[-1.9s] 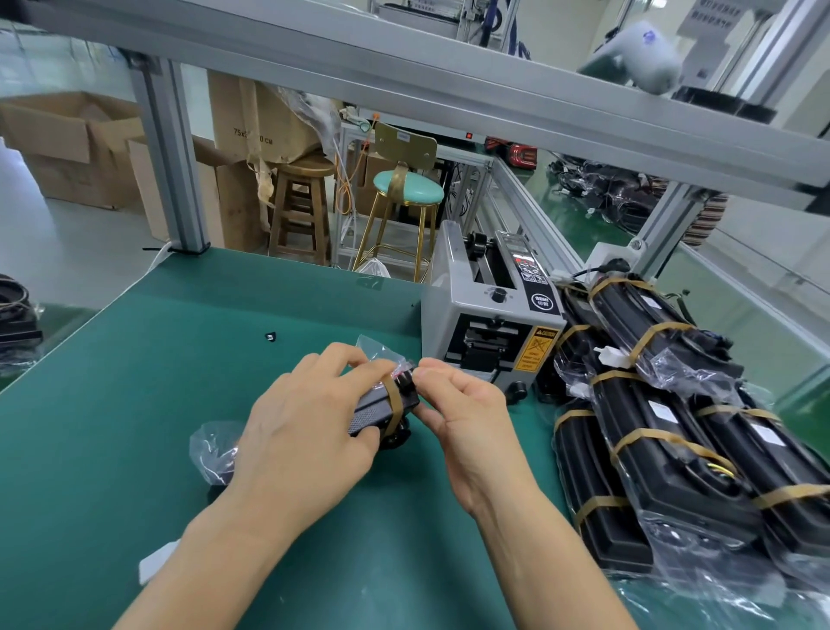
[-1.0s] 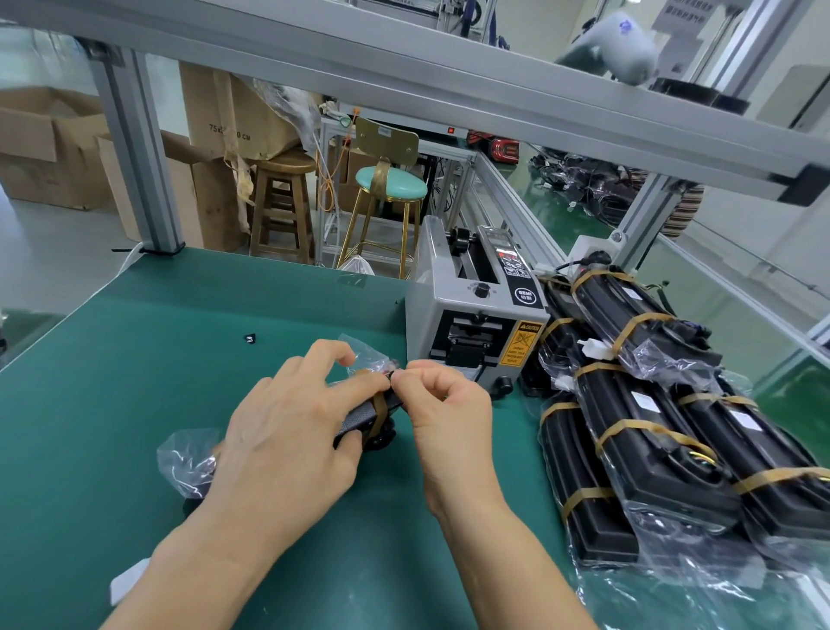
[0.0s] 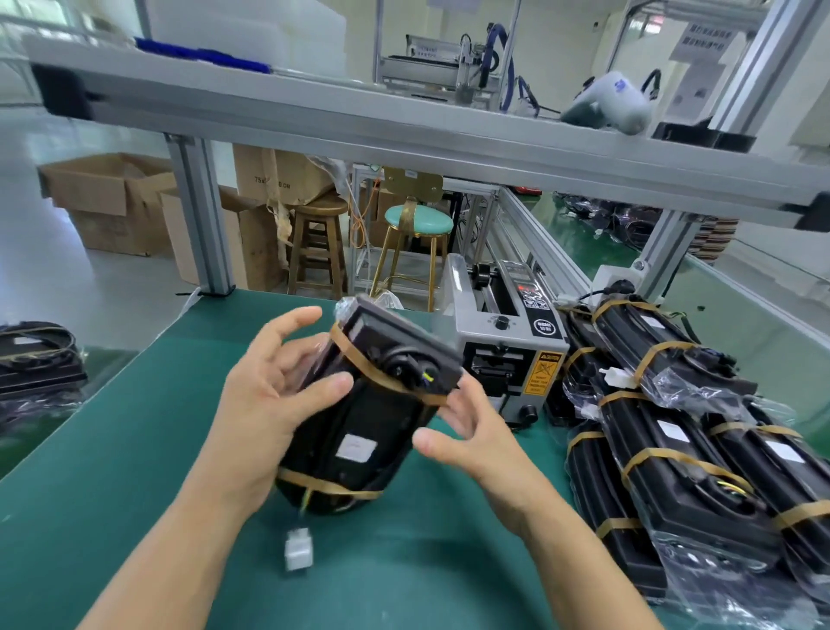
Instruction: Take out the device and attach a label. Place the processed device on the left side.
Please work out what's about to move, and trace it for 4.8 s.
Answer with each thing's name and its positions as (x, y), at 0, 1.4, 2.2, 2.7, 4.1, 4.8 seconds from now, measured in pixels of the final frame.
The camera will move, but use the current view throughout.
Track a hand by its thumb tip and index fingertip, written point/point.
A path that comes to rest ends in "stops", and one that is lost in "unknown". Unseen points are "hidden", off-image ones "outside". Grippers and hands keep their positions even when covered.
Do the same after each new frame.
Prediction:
left hand: (353, 392)/(328, 317) (374, 440)/(350, 377) (394, 434)/(377, 386) (399, 434)/(379, 383) (390, 436)/(372, 387) (389, 444)/(369, 394)
right hand: (405, 451)/(423, 374) (514, 376)/(508, 372) (441, 364)/(435, 364) (402, 392)/(388, 399) (396, 381)/(419, 368) (384, 394)/(411, 356)

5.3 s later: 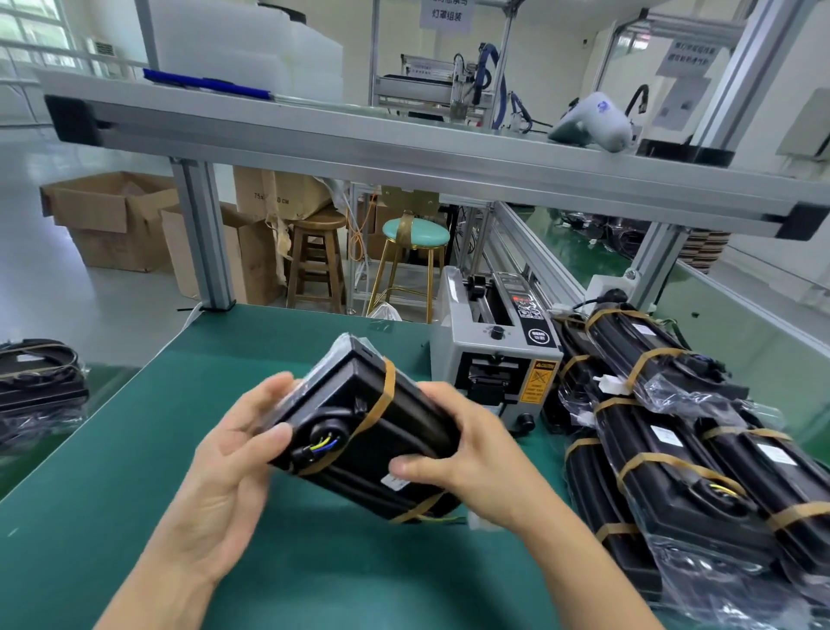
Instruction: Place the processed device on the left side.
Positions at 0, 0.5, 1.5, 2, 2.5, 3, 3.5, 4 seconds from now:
black lamp unit with rubber bands: (370, 435) (374, 465) (374, 456) (363, 473) (361, 479) (363, 478) (363, 478) (371, 475)
left hand: (294, 446)/(291, 383) (337, 515)/(322, 425) (347, 512)/(332, 437) (373, 521)/(349, 451) (372, 519)/(350, 457) stops
right hand: (394, 471)/(398, 402) (383, 487)/(370, 420) (494, 372)/(499, 377) (367, 469)/(359, 481) (344, 475)/(336, 487) (347, 475)/(340, 476) (352, 480)/(348, 487) (333, 476)/(378, 431)

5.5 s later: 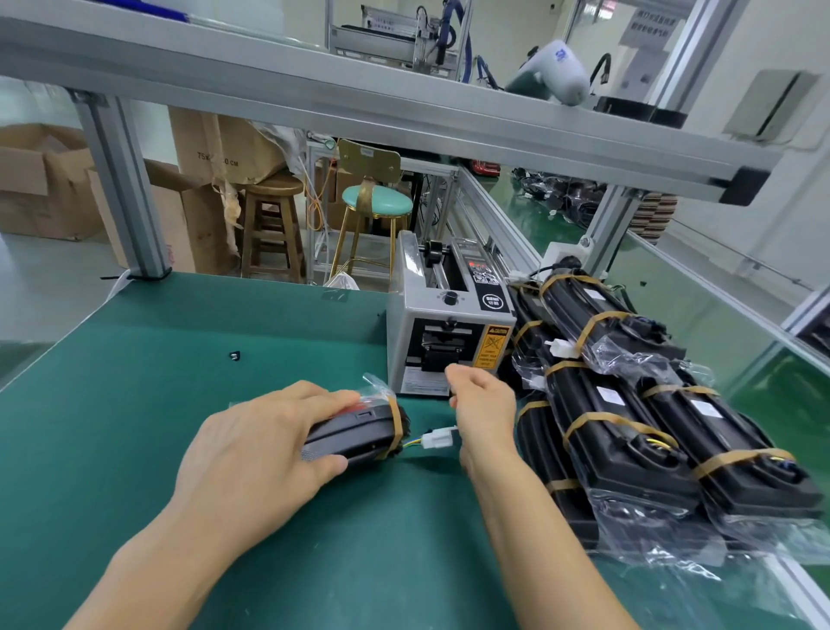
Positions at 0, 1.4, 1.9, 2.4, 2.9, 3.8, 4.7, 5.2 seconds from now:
black lamp unit with rubber bands: (331, 439) (323, 437) (325, 439) (326, 440) (325, 439) (319, 421) (301, 416) (287, 420)
left hand: (356, 443)/(372, 380) (357, 437)/(363, 371) (354, 440)/(364, 380) (353, 442)/(365, 382) (355, 443)/(366, 382) (328, 440)/(330, 367) (298, 483)/(266, 321) (287, 451)/(266, 366)
right hand: (449, 367)/(442, 368) (372, 410)/(358, 414) (368, 415)/(358, 427) (373, 412)/(379, 405) (364, 426)/(381, 404) (382, 383)/(395, 363) (323, 460)/(331, 367) (323, 433)/(321, 358)

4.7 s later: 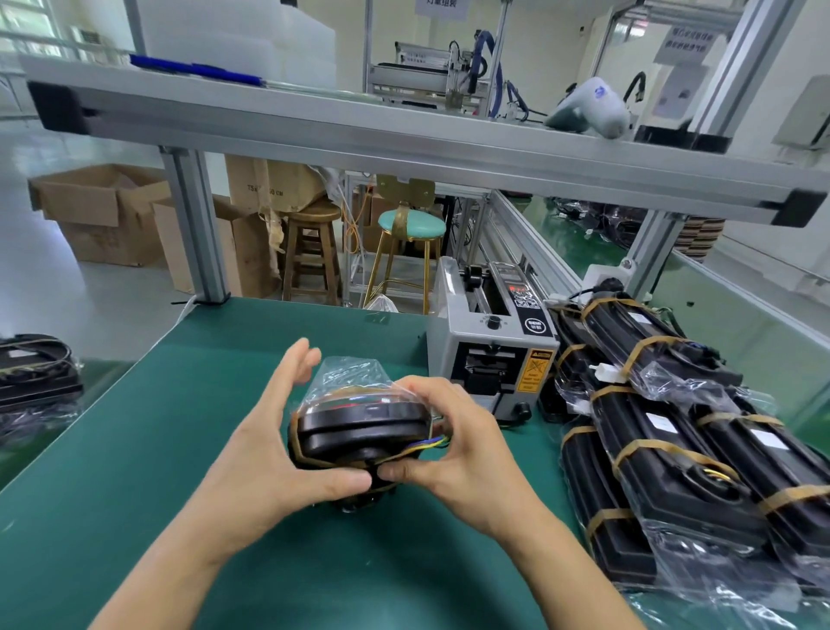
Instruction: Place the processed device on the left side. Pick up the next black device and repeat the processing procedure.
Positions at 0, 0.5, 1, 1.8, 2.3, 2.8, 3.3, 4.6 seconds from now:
black lamp unit with rubber bands: (361, 435) (350, 437) (352, 412) (304, 363) (248, 323) (240, 313) (241, 325) (239, 330)
left hand: (362, 499)/(329, 347) (348, 468)/(331, 388) (369, 434)/(358, 360) (291, 399)/(294, 356) (226, 314)/(233, 319) (211, 315)/(219, 320) (210, 319)/(207, 328) (462, 415)/(461, 381)
right hand: (380, 478)/(387, 390) (380, 453)/(378, 381) (406, 419)/(418, 365) (332, 349)/(352, 305) (274, 345)/(279, 348) (256, 322)/(265, 330) (335, 380)/(343, 311) (627, 369)/(669, 347)

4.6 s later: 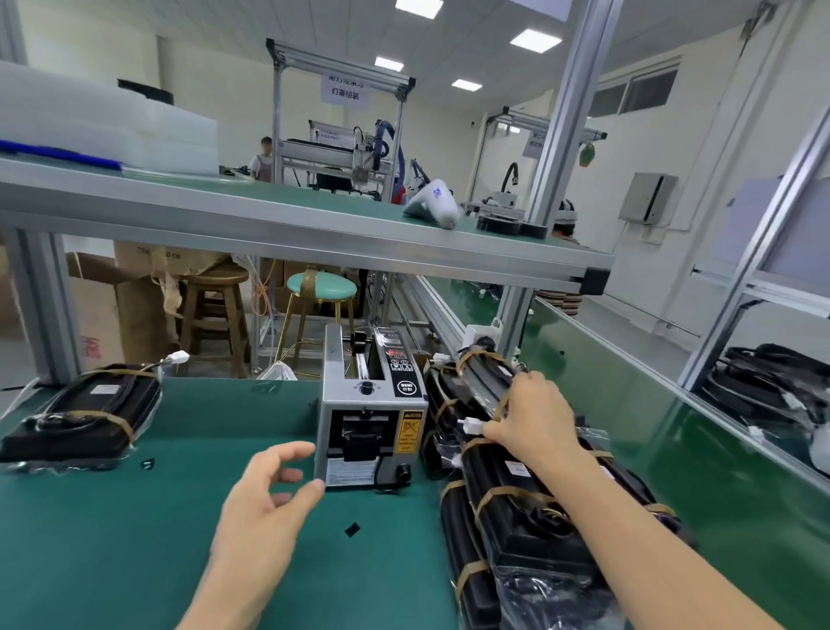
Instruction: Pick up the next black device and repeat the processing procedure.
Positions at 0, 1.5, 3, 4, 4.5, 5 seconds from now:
black lamp unit with rubber bands: (506, 390) (159, 584) (206, 544) (187, 528) (192, 530) (190, 534)
left hand: (324, 487)/(319, 452) (130, 592)/(181, 472) (186, 585)/(208, 504) (198, 555)/(189, 491) (198, 555)/(192, 495) (196, 561)/(193, 498)
right hand: (482, 422)/(514, 399) (202, 549)/(187, 492) (368, 426)/(370, 432) (220, 509)/(210, 529) (229, 512)/(222, 531) (233, 507)/(265, 470)

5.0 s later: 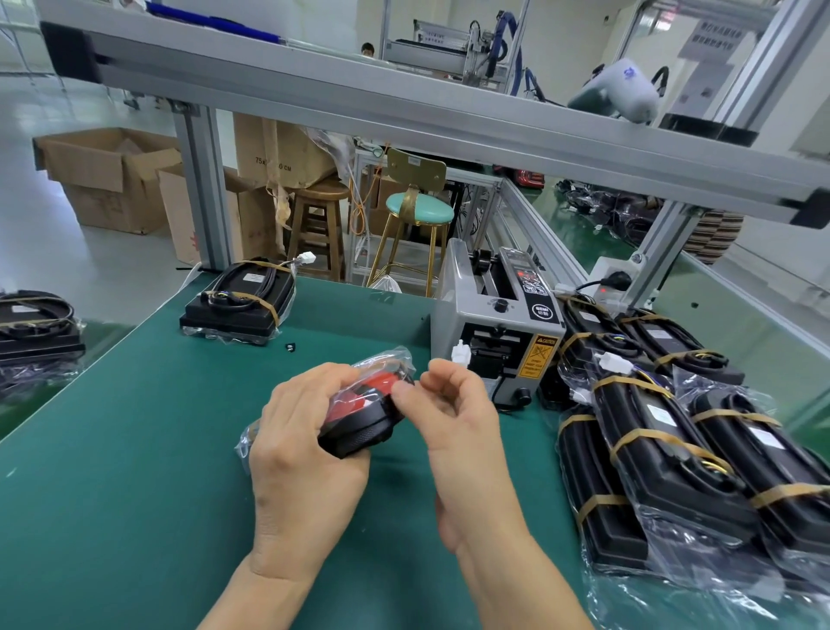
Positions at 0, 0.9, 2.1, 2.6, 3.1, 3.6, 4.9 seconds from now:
black lamp unit with rubber bands: (348, 409) (346, 413) (387, 442) (372, 442) (377, 431) (393, 418) (390, 427)
left hand: (354, 433)/(355, 377) (353, 454)/(341, 371) (347, 383)/(348, 395) (332, 353)/(344, 334) (344, 448)/(358, 385) (370, 462)/(362, 397) (381, 476)/(366, 408)
right hand: (392, 392)/(418, 365) (393, 453)/(369, 353) (433, 426)/(418, 418) (368, 458)/(341, 407) (403, 385)/(399, 373) (506, 355)/(502, 354) (378, 421)/(374, 441)

